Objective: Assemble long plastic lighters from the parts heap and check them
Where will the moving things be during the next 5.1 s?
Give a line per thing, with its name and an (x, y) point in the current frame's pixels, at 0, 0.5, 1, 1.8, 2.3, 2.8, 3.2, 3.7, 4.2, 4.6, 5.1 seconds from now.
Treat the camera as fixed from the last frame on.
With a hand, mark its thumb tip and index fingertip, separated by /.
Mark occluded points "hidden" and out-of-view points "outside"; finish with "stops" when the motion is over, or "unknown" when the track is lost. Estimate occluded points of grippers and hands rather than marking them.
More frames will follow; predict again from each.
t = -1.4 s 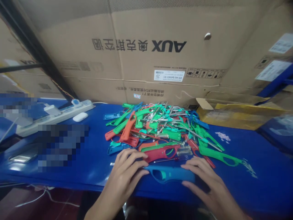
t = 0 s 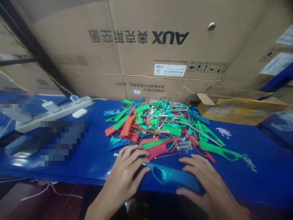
blue lighter casing half: (176, 177) (173, 173) (172, 173) (174, 189) (176, 191) (178, 195) (190, 197) (198, 206) (197, 204) (191, 216) outside
blue lighter body with metal tube: (158, 172) (160, 171) (160, 171) (161, 185) (168, 184) (179, 182) (204, 212) outside outside outside outside
left hand: (147, 166)/(151, 164) (148, 166)/(151, 163) (149, 167)/(151, 165) (149, 175)/(153, 174) (142, 186)/(127, 154) (183, 181)/(189, 174) (206, 218)/(200, 186) outside/(203, 193) outside/(206, 208) outside outside
right hand: (179, 188)/(184, 172) (183, 182)/(182, 170) (181, 182)/(179, 173) (195, 204)/(182, 190) unknown

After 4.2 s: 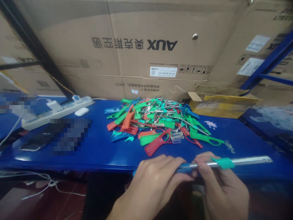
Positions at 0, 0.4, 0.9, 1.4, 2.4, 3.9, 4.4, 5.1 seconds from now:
blue lighter casing half: (182, 168) (178, 175) (178, 178) (180, 177) (182, 172) (181, 171) (180, 184) (180, 191)
blue lighter body with metal tube: (188, 167) (186, 173) (187, 176) (186, 178) (186, 172) (191, 168) (188, 170) (183, 173)
left hand: (190, 177)/(189, 170) (193, 186)/(192, 179) (194, 190)/(191, 187) (190, 190)/(188, 174) (188, 174)/(187, 174) (179, 178)/(179, 167) (174, 177)/(180, 179) (179, 195)/(168, 193)
right hand: (199, 161)/(196, 165) (203, 162)/(193, 172) (202, 165)/(194, 174) (203, 179)/(196, 182) (190, 172)/(190, 168) (190, 172)/(182, 160) (190, 174)/(178, 167) (182, 176)/(170, 173)

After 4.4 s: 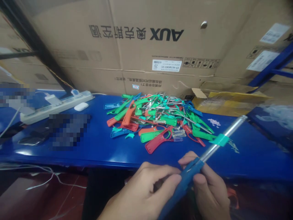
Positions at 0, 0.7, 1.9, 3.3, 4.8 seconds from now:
blue lighter casing half: (182, 185) (182, 193) (190, 170) (182, 154) (175, 157)
blue lighter body with metal tube: (191, 171) (185, 174) (197, 167) (158, 152) (161, 153)
left hand: (177, 178)/(182, 179) (180, 196)/(169, 194) (189, 182)/(196, 162) unknown
right hand: (194, 176)/(181, 167) (185, 178)/(171, 173) (193, 173)/(184, 167) (161, 156)/(157, 149) (177, 158)/(171, 150)

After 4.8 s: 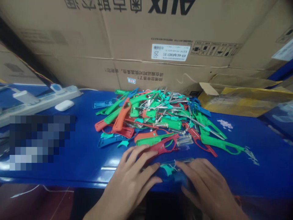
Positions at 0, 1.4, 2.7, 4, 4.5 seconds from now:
blue lighter casing half: (182, 175) (175, 176) (210, 167) (171, 166) (178, 172)
blue lighter body with metal tube: (163, 170) (160, 168) (163, 164) (156, 166) (157, 168)
left hand: (161, 177)/(161, 166) (162, 176)/(160, 167) (158, 176)/(159, 163) (145, 168)/(148, 165) (145, 167)/(147, 167)
right hand: (185, 178)/(176, 165) (175, 177)/(169, 164) (200, 170)/(200, 152) (162, 173)/(162, 157) (177, 174)/(174, 163)

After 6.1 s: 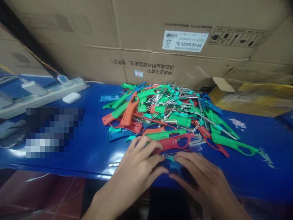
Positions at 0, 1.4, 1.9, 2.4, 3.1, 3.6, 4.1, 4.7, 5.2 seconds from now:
blue lighter casing half: (179, 167) (169, 161) (178, 161) (181, 159) (182, 161) (178, 160) (178, 160) (176, 163) (177, 169)
blue lighter body with metal tube: (167, 162) (161, 160) (164, 159) (167, 158) (168, 159) (165, 159) (166, 159) (165, 161) (165, 167)
left hand: (169, 169)/(167, 161) (154, 164)/(158, 155) (155, 160)/(157, 154) (153, 157)/(156, 151) (153, 158)/(157, 153) (154, 160)/(156, 154) (155, 161)/(156, 156) (156, 161)/(157, 157) (158, 167)/(158, 160)
right hand: (173, 174)/(174, 159) (167, 174)/(166, 158) (180, 170)/(179, 151) (187, 166)/(182, 153) (186, 165)/(183, 154) (186, 164)/(180, 153) (186, 165)/(179, 155) (185, 168)/(179, 156) (187, 176)/(183, 165)

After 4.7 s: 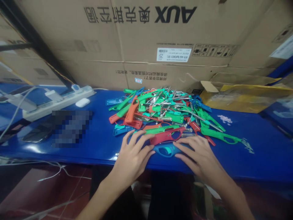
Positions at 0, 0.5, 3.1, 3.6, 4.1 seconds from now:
blue lighter casing half: (170, 150) (170, 154) (189, 189) (173, 156) (156, 146)
blue lighter body with metal tube: (161, 149) (161, 152) (185, 173) (170, 139) (151, 133)
left hand: (154, 148)/(155, 146) (155, 152)/(155, 148) (182, 148)/(204, 181) (176, 132)/(182, 133) (155, 124)/(162, 124)
right hand: (178, 154)/(173, 146) (179, 158)/(175, 150) (183, 184)/(182, 166) (187, 192)/(178, 145) (246, 153)/(245, 149)

